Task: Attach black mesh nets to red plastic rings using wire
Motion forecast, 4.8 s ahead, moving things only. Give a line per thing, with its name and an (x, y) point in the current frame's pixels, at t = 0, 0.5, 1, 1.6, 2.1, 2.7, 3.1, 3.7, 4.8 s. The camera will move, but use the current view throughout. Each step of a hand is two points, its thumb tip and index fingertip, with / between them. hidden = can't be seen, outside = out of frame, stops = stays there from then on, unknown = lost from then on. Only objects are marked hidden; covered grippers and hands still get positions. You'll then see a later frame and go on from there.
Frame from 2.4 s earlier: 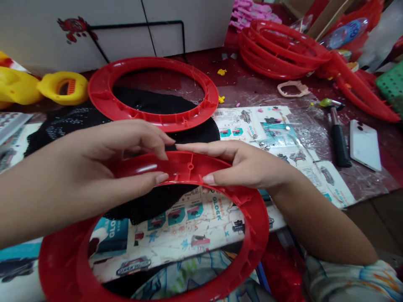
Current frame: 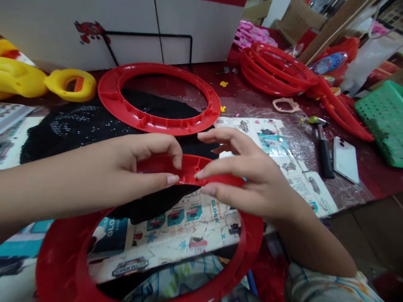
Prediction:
red plastic ring: (151, 237) (146, 239) (146, 239) (146, 234) (142, 240) (146, 247) (144, 247) (173, 220) hidden
left hand: (177, 174)/(176, 167) (173, 174)/(177, 185) (175, 170)/(184, 179) (177, 169)/(177, 181) (166, 159)/(177, 147) (149, 178)/(179, 154) (149, 184)/(181, 152) unknown
right hand: (204, 186)/(199, 178) (198, 194)/(186, 185) (198, 194)/(187, 185) (196, 186)/(183, 186) (198, 184)/(188, 183) (197, 186)/(177, 179) (191, 187)/(177, 176) (228, 156)/(210, 144) (262, 250)/(228, 244)

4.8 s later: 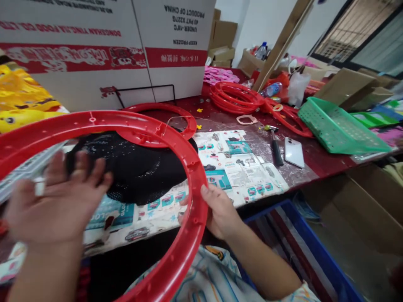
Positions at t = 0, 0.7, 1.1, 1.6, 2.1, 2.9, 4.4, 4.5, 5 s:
red plastic ring: (88, 214) (78, 220) (91, 204) (101, 197) (102, 192) (91, 214) (99, 201) stops
thin copper wire: (176, 118) (175, 164) (191, 165) (194, 169) (196, 172) (199, 174) (173, 170) stops
left hand: (54, 158)/(94, 152) (148, 168)/(156, 152) (176, 179)/(168, 169) (179, 189)/(177, 172) (182, 191)/(181, 178) (181, 174)/(178, 168) (184, 192)/(183, 173) (185, 196)/(186, 177) (185, 182)/(183, 172)
right hand: (203, 183)/(193, 192) (180, 184)/(180, 156) (171, 170)/(168, 168) (178, 169)/(178, 176) (171, 167)/(171, 173) (173, 169)/(171, 172) (171, 176)/(172, 174) stops

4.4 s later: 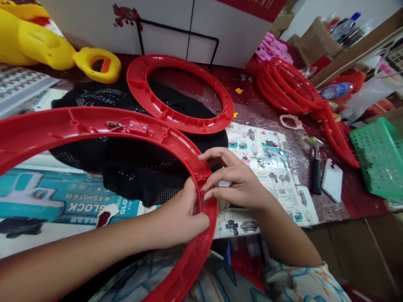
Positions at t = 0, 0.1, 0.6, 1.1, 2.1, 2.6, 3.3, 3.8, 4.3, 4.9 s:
red plastic ring: (94, 210) (96, 211) (96, 210) (101, 208) (101, 209) (106, 206) (107, 209) (101, 210) (101, 215) (89, 227)
thin copper wire: (205, 185) (204, 184) (203, 180) (200, 177) (200, 173) (198, 173) (199, 179) (195, 175) (195, 177) (199, 175)
left hand: (208, 211)/(209, 181) (208, 217)/(211, 186) (215, 202)/(210, 180) (209, 221)/(212, 194) (210, 212)/(213, 187) (219, 203)/(212, 183) (212, 223)/(215, 201) (215, 190)/(213, 182) (210, 216)/(214, 214) (220, 191)/(213, 180)
right hand: (202, 193)/(202, 189) (201, 195)/(202, 191) (200, 189)/(201, 189) (200, 190)/(204, 186) (203, 191)/(207, 190) (199, 181)/(202, 182) (199, 196)/(204, 191) (196, 186)/(201, 180) (196, 188)/(200, 184) (200, 183)/(204, 177)

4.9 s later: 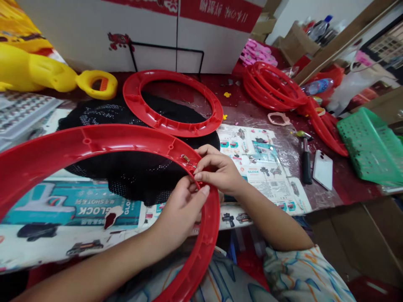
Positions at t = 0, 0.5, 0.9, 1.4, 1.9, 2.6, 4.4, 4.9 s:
red plastic ring: (101, 220) (101, 214) (116, 204) (108, 202) (110, 204) (95, 211) (207, 211) (207, 211)
thin copper wire: (191, 172) (202, 179) (199, 181) (195, 175) (201, 177) (191, 165) hidden hidden
left hand: (211, 184)/(206, 177) (216, 200)/(218, 193) (213, 207)/(212, 202) (211, 196)/(208, 189) (213, 209)/(216, 183) (212, 192)/(211, 171) outside outside
right hand: (193, 178)/(196, 174) (201, 188)/(206, 184) (198, 187)/(198, 185) (209, 194)/(204, 199) (207, 179)/(205, 181) (207, 187)/(197, 185) outside outside

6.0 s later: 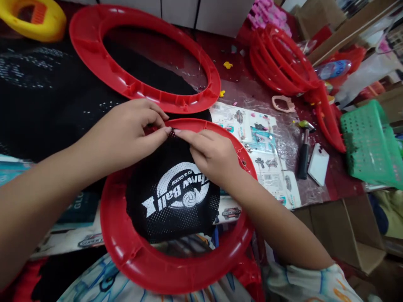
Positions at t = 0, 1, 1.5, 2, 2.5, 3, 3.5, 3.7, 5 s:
left hand: (172, 125)/(163, 137) (167, 127)/(153, 142) (164, 129)/(155, 141) (173, 136)/(181, 135) (175, 136)/(181, 133) (173, 137)/(180, 136) (176, 139)/(184, 134) (174, 144)/(182, 139) (174, 144)/(194, 133)
right hand: (191, 140)/(174, 130) (188, 146)/(170, 133) (188, 147)/(173, 136) (190, 129)/(193, 138) (189, 127)/(196, 138) (188, 127)/(195, 132) (188, 128)/(193, 136) (191, 129)/(196, 137) (204, 130)/(205, 136)

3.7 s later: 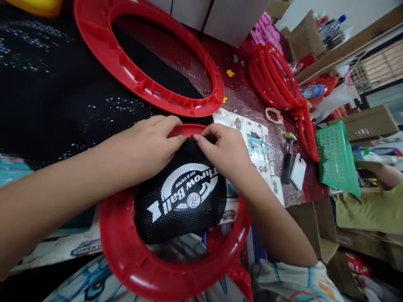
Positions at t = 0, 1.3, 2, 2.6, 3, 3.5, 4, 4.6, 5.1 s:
red plastic ring: (176, 214) (173, 215) (175, 219) (170, 228) (159, 225) (155, 218) (150, 214) (152, 213) (153, 207)
black mesh net with white logo: (181, 193) (181, 194) (181, 198) (180, 204) (167, 205) (167, 202) stops
left hand: (178, 146)/(184, 142) (179, 147)/(198, 138) (181, 146)/(198, 137) (168, 155)/(193, 141) (158, 148)/(164, 133) (179, 140)/(180, 139) (176, 146)/(181, 143) (172, 147)/(187, 143) (171, 150)/(193, 142)
right hand: (197, 133)/(200, 141) (208, 136)/(208, 140) (210, 141)/(208, 144) (207, 142)/(207, 145) (191, 144)/(188, 143) (199, 144)/(187, 144) (198, 142)/(186, 141) (203, 143)/(198, 124) (203, 149)/(201, 129)

